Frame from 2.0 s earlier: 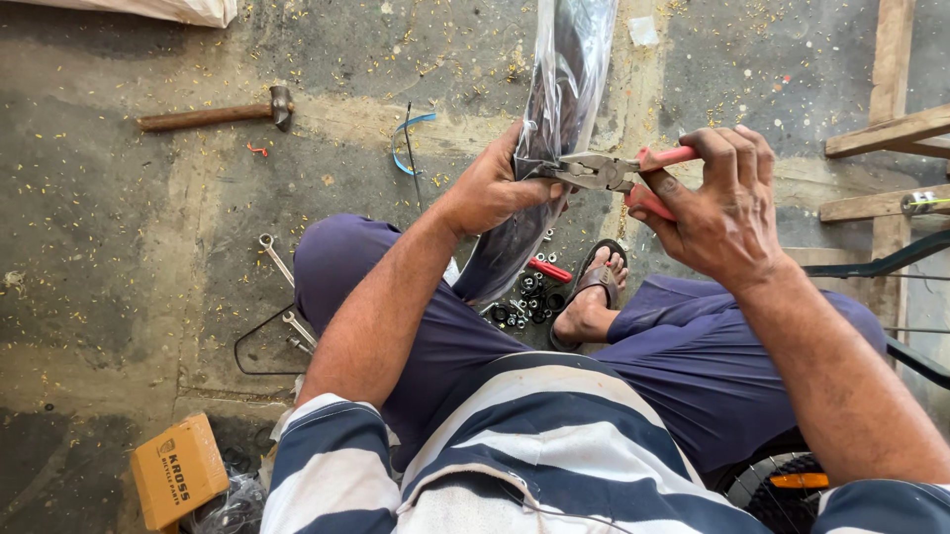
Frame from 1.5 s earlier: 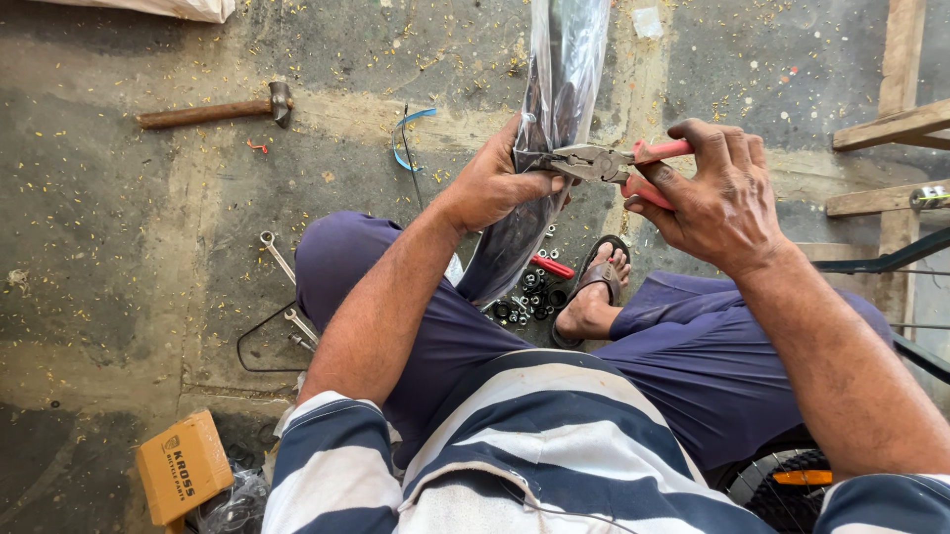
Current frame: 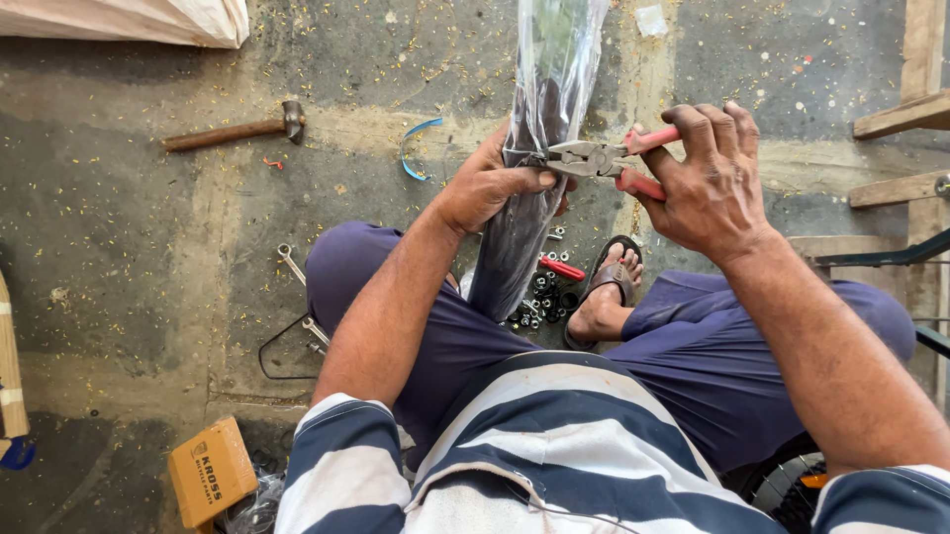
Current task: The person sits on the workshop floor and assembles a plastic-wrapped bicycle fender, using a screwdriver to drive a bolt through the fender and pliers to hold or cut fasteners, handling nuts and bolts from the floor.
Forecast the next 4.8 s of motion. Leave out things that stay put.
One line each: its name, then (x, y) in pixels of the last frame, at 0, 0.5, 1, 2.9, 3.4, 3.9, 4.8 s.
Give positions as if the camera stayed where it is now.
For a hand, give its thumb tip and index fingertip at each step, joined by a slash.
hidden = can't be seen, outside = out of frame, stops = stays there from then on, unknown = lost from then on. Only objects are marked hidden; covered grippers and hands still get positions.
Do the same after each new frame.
plastic-wrapped black fender with metal bracket: (543, 136) (543, 137) (514, 127) hidden hidden hidden hidden
red-handled pliers: (617, 160) (614, 165) (574, 246) (527, 252) stops
left hand: (549, 182)/(563, 144) (548, 181)/(562, 146) (524, 166)/(531, 128) (491, 115)/(488, 111) (513, 126)/(508, 115) (506, 134)/(502, 113) (497, 121)/(488, 105)
right hand: (617, 183)/(633, 139) (615, 183)/(639, 160) (541, 237)/(559, 257) unknown

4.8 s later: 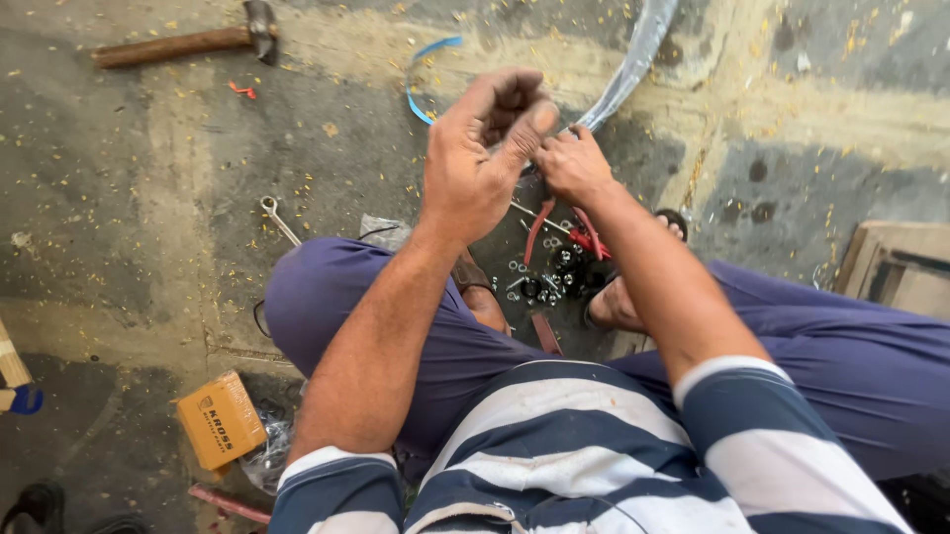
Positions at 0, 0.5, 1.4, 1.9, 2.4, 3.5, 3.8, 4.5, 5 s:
plastic-wrapped black fender with white label: (646, 44) (624, 21) (568, 68) (556, 79) (535, 84) (554, 98) (544, 90) (556, 91) (585, 95)
red-handled pliers: (555, 215) (555, 215) (555, 215) (555, 215) (555, 215) (559, 212) (559, 207) (583, 225) (583, 229)
left hand: (543, 110)/(532, 76) (575, 155)/(563, 80) (529, 232)/(519, 140) (565, 190)/(555, 115) (557, 202)/(566, 166) (570, 163)/(567, 137) (562, 144)/(553, 116) (570, 164)/(559, 117) (568, 183)/(562, 132)
right hand: (526, 164)/(521, 143) (689, 24)/outside (520, 209)/(537, 147) (514, 227)/(521, 187) (526, 227)/(529, 174) (563, 227)/(575, 190) (548, 203)/(567, 219) (579, 286)/(578, 238) (598, 276)/(581, 234)

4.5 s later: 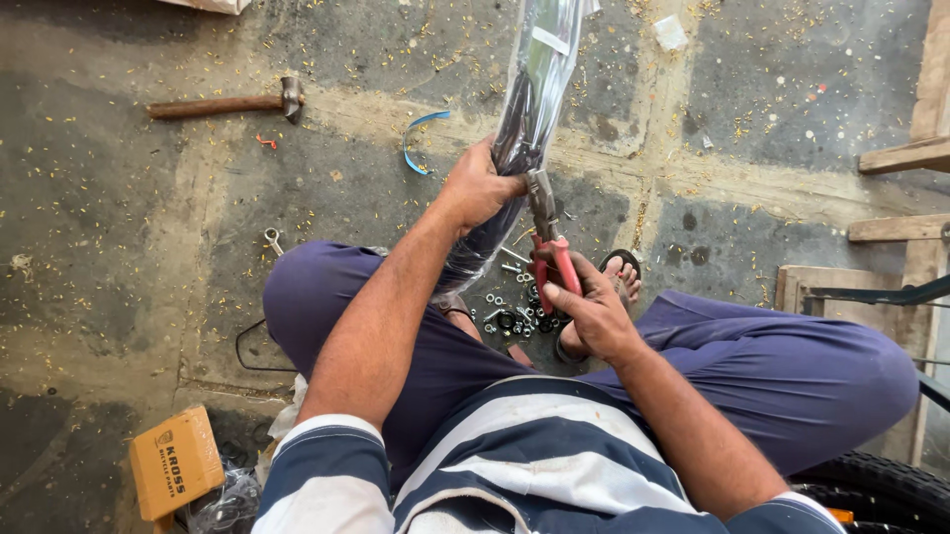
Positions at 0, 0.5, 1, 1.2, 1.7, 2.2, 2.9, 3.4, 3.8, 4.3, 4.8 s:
plastic-wrapped black fender with white label: (522, 131) (545, 136) (541, 175) (542, 193) (553, 161) (566, 173) (560, 181) (555, 178) stops
red-handled pliers: (549, 240) (550, 241) (567, 269) (591, 285) (635, 226) (626, 217) (612, 223) (614, 212) (613, 204) stops
left hand: (536, 182)/(526, 151) (535, 202)/(528, 166) (526, 219)/(531, 183) (527, 218)/(532, 172) (557, 222)/(557, 199) (544, 172)/(569, 204) (540, 174)/(563, 191) (536, 170)/(559, 183) stops
right hand: (549, 290)/(546, 252) (563, 273)/(548, 247) (561, 294)/(558, 308) (611, 305)/(595, 304) (633, 274)/(646, 225) (638, 256)/(638, 214) (624, 255)/(656, 254) (624, 248)/(656, 234) (617, 241)/(630, 208) (636, 226)/(656, 217) (635, 241)/(634, 202)

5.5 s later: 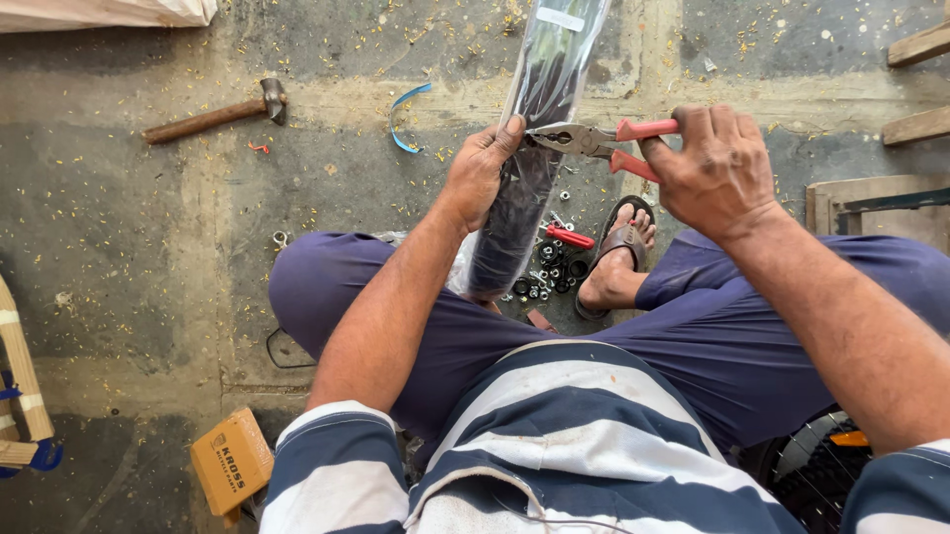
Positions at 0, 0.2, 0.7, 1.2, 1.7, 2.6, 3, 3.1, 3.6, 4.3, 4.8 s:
plastic-wrapped black fender with white label: (534, 133) (530, 132) (529, 133) (529, 129) (542, 136) (533, 134) (530, 131) (530, 133) (525, 129) (518, 142) (513, 151)
red-handled pliers: (606, 144) (609, 139) (596, 140) (601, 135) (618, 140) (612, 134) (610, 135) (608, 134) (595, 134) (546, 225) (546, 225)
right hand: (657, 152)/(656, 139) (634, 161)/(633, 133) (641, 162)/(652, 148) (626, 155)/(632, 123) (683, 149)/(695, 144) (642, 162)/(654, 130) (651, 168)/(665, 143) (644, 165)/(646, 129) (632, 163)/(646, 138) (524, 180)/(516, 171) (511, 201)/(505, 169)

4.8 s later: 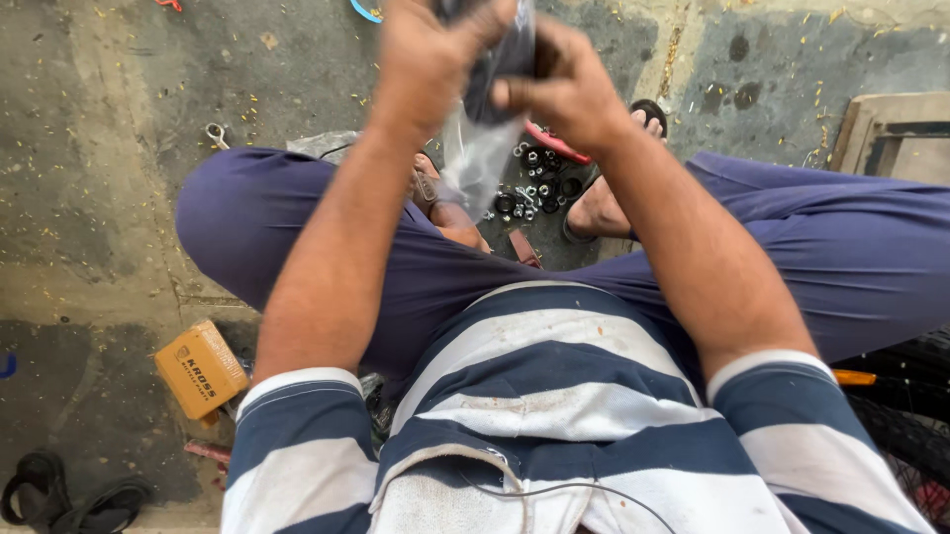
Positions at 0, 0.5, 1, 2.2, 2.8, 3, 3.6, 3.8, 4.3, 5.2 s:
plastic-wrapped black fender with white label: (502, 44) (487, 36) outside outside stops
small metal bolt with nut: hidden hidden hidden (527, 104) (548, 107) (550, 115) (555, 110) stops
left hand: (503, 16)/(492, 4) (486, 69)/(478, 40) (468, 96)/(477, 65) (518, 109)/(523, 104) (545, 128)/(546, 102) (549, 133)/(547, 104) (554, 138)/(553, 110) (553, 140)/(553, 111) (556, 143)/(559, 114) (554, 120)/(553, 106)
right hand: (497, 110)/(492, 63) (578, 128)/(587, 107) (650, 81)/(664, 79) (536, 124)/(536, 112) (554, 112)/(550, 104) (559, 112)/(557, 105) (560, 122)/(558, 110) (557, 118)/(551, 117) (562, 120)/(557, 113) (564, 110)/(546, 122)

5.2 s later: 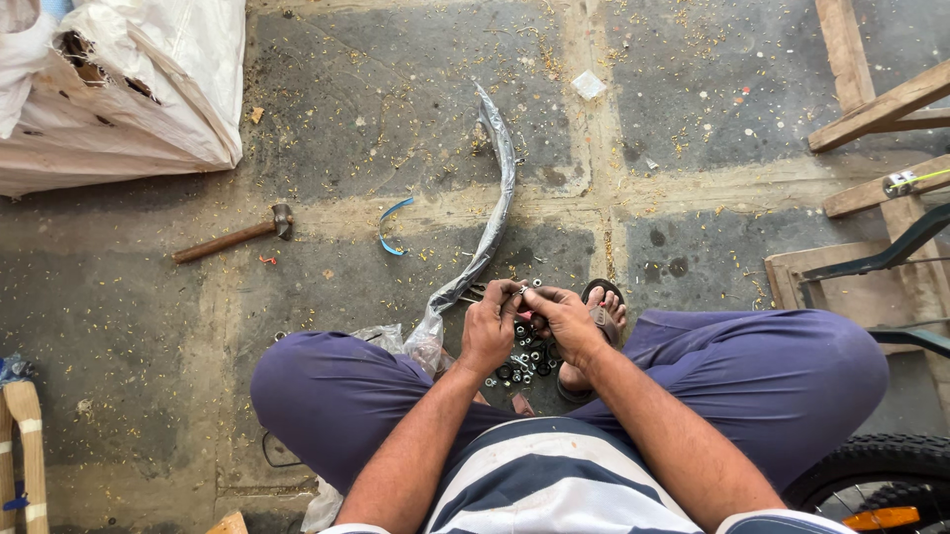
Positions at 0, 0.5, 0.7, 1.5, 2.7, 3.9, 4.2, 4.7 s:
right hand: (529, 290)/(519, 300) (529, 292)/(525, 293) (529, 289)/(526, 291) (528, 285)/(524, 287) (528, 290)/(535, 278) (530, 295)/(536, 288) stops

